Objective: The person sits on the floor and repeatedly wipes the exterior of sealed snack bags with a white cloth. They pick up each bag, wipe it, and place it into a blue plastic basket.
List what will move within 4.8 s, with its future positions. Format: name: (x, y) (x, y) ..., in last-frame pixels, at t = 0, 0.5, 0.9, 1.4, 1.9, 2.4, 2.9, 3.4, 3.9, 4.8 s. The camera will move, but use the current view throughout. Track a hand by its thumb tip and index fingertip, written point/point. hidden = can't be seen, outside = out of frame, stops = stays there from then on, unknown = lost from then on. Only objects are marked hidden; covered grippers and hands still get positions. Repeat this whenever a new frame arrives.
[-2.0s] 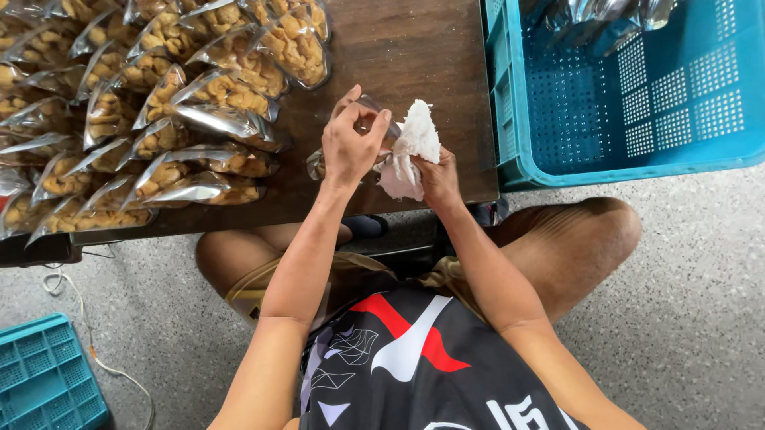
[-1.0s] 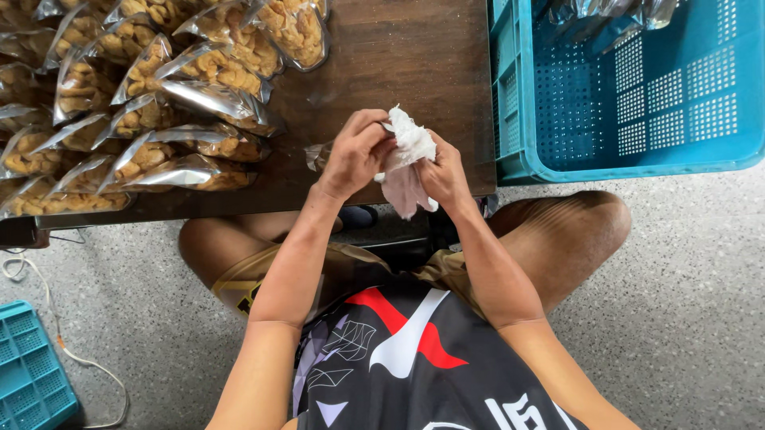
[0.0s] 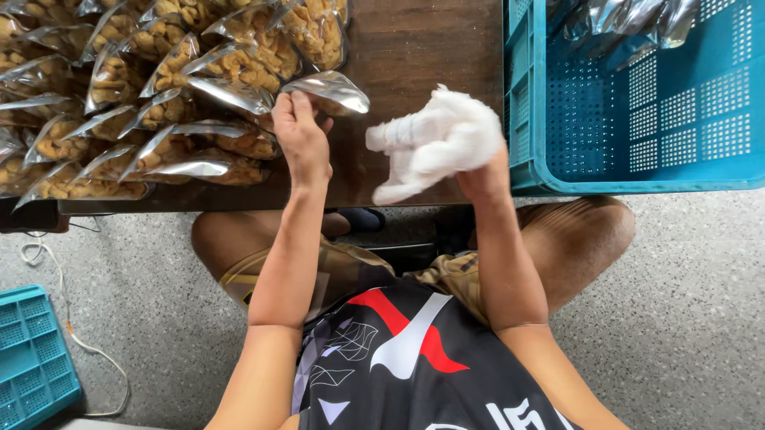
white cloth: (440, 141) (698, 167) (652, 162) (669, 170) (670, 170) (683, 172) (681, 162) (585, 146) (471, 145) (414, 234)
clear and silver snack bag: (323, 98) (320, 61) (310, 73) stops
clear and silver snack bag: hidden hidden hidden hidden hidden hidden outside (599, 146) (430, 172) (384, 186)
clear and silver snack bag: hidden hidden hidden hidden (590, 44) (581, 57) stops
left hand: (301, 93)/(313, 102) (336, 85)/(336, 72) (660, 130)/(626, 137) unknown
right hand: (452, 121)/(450, 105) (668, 126)/(671, 111) (694, 140)/(697, 131) (684, 148)/(690, 141) (679, 153)/(688, 148) (684, 153)/(695, 148) (680, 147)/(697, 140) (507, 179)/(547, 147) (413, 179)/(434, 144) (404, 224)/(395, 195)

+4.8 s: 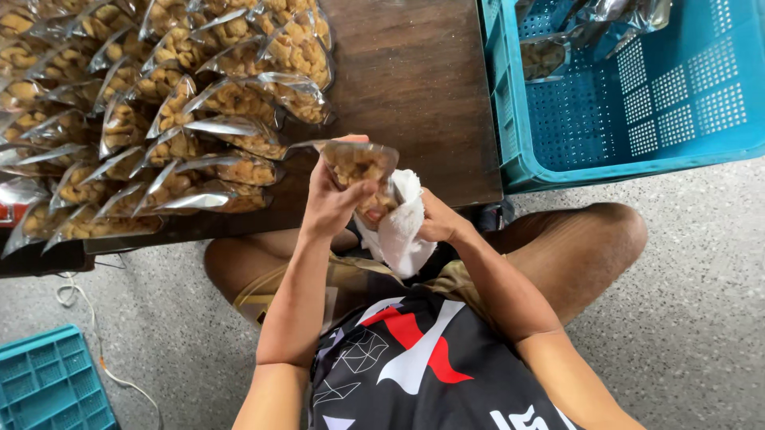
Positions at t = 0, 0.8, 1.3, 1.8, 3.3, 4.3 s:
white cloth: (402, 227) (406, 159) (425, 165) (419, 168) (410, 180) (403, 188)
clear and silver snack bag: (361, 177) (389, 175) (379, 160) (379, 164) (366, 174) (350, 181)
left hand: (369, 182)/(361, 138) (412, 193)/(380, 164) (373, 132)/(365, 138) (380, 144)/(381, 150) (395, 172)/(379, 168) (382, 175)/(378, 171)
right hand: (391, 218)/(382, 192) (413, 177)/(410, 164) (423, 158)/(422, 148) (411, 169)/(414, 154) (407, 181)/(406, 166) (403, 174)/(399, 157)

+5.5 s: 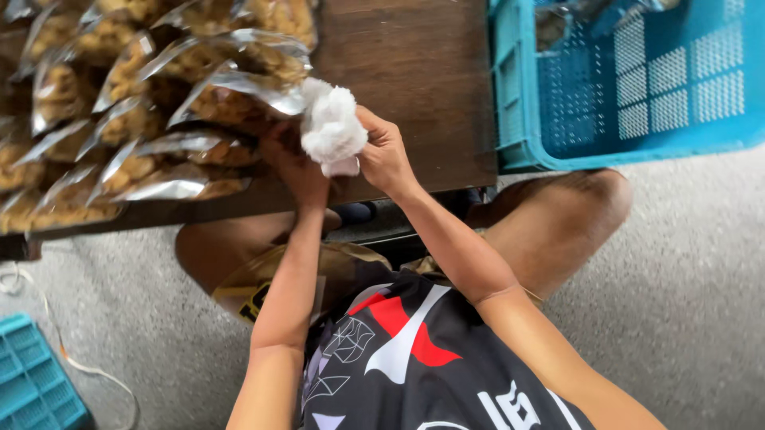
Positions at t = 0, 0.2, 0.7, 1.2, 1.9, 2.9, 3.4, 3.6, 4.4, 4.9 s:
white cloth: (331, 127) (426, 128) (657, 90) (696, 101) (600, 86) (439, 138) (404, 201) (438, 156) (406, 150) (408, 159)
clear and silver snack bag: hidden hidden outside outside (656, 70) (418, 132) (397, 159) (360, 153) (362, 141) (358, 154)
left hand: (321, 134)/(289, 124) (330, 144)/(326, 147) (617, 17)/(612, 47) outside (594, 119)/(594, 109) (380, 151)/(385, 157) (393, 171)/(387, 125) (373, 145)/(350, 125) (380, 134)/(362, 115) (370, 115)/(370, 130)
right hand: (345, 135)/(343, 115) (446, 110)/(448, 92) (629, 75)/(642, 45) (697, 89)/(721, 49) (516, 114)/(583, 68) (452, 110)/(432, 85) (398, 174)/(384, 160) (441, 142)/(427, 127) (405, 143)/(400, 127) (417, 144)/(400, 131)

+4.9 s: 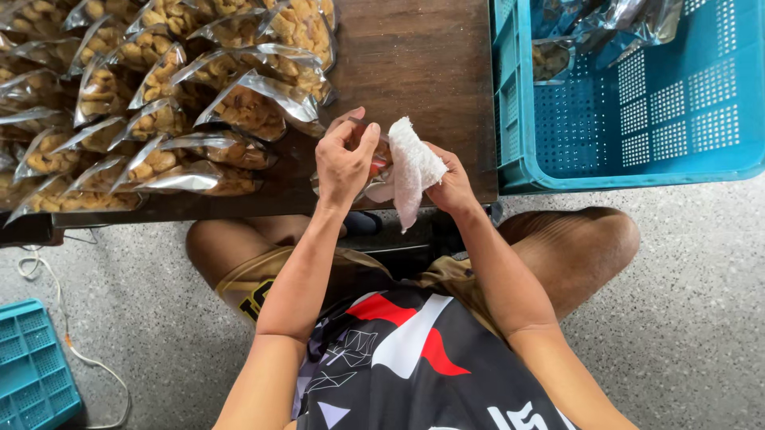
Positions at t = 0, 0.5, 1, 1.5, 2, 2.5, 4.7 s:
white cloth: (409, 170) (398, 173) (401, 175) (402, 177) (406, 180) (385, 180) (675, 156)
clear and silver snack bag: (361, 161) (351, 158) (352, 161) (353, 162) (353, 164) (327, 174) (267, 133)
left hand: (375, 127)/(374, 141) (376, 133)/(377, 138) (385, 150)/(374, 148) (382, 149)/(371, 148) (382, 153)/(373, 151) (365, 155)/(362, 157) outside
right hand: (417, 157)/(403, 144) (396, 170)/(396, 139) (400, 166)/(396, 144) (400, 167)/(395, 147) (403, 159)/(395, 149) (389, 169)/(391, 155) (706, 164)/(692, 147)

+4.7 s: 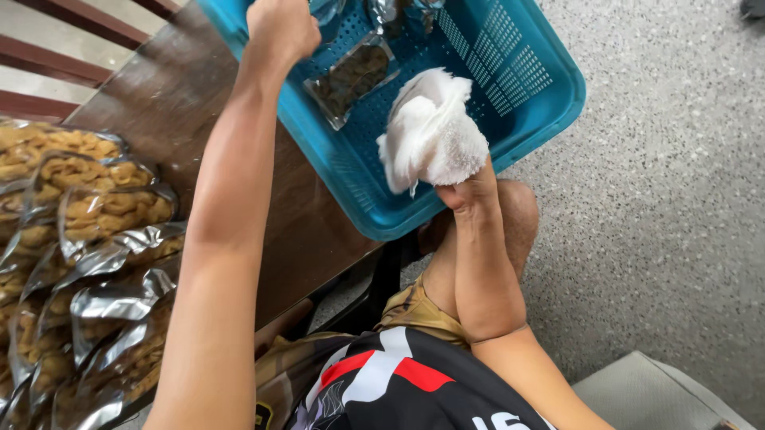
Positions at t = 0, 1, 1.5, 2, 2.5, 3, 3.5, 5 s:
white cloth: (430, 131) (232, 256) (241, 302) (276, 306) (250, 302) (283, 245) (267, 277) (260, 283)
clear and silver snack bag: (323, 14) (129, 369) (128, 381) (153, 367) (193, 341) (221, 359) (190, 352) (177, 364)
left hand: (310, 17)/(303, 7) (177, 343)/(182, 348) (146, 374)/(160, 371) (197, 328)/(166, 312) (253, 314)/(225, 301) (272, 330)/(236, 316) (238, 314)/(212, 309) (237, 301)/(230, 298)
right hand: (449, 128)/(444, 107) (221, 296)/(201, 259) (225, 314)/(205, 265) (265, 297)/(250, 279) (244, 303)/(230, 290) (271, 226)/(266, 219) (258, 283)/(247, 270) (253, 285)/(251, 267)

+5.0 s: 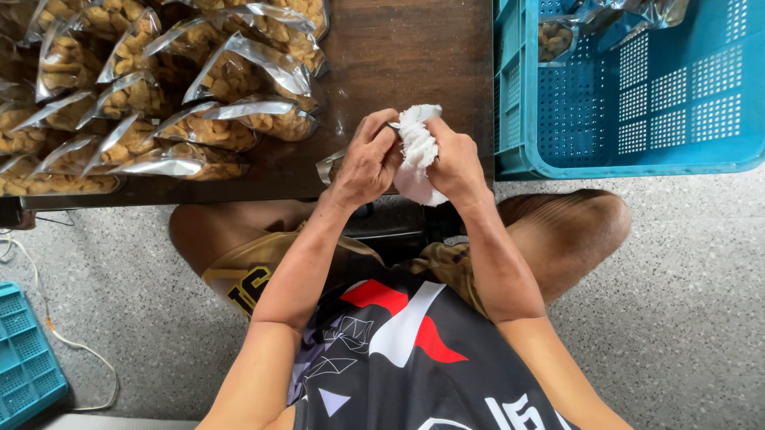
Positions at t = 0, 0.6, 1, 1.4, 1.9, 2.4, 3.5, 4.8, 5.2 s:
white cloth: (417, 149) (374, 177) (519, 109) (644, 134) (672, 162) (676, 166) (420, 112) (447, 146) (444, 145)
clear and silver snack bag: (365, 153) (274, 172) (191, 171) (244, 152) stops
clear and silver snack bag: hidden hidden hidden hidden (676, 16) (744, 4) (414, 125) (399, 149) (408, 162)
left hand: (401, 147)/(399, 139) (264, 169)/(274, 174) (208, 185)/(215, 173) (410, 150)/(416, 163) (649, 17)/(673, 10) outside (416, 132)/(427, 113) (407, 179)/(385, 125) (417, 183)/(401, 127)
right hand: (414, 146)/(420, 129) (379, 164)/(379, 148) (551, 90)/(539, 75) (682, 125)/(671, 106) (702, 147)/(694, 133) (711, 133)/(708, 116) (396, 150)/(411, 116) (419, 145)/(418, 126) (428, 138)/(428, 121)

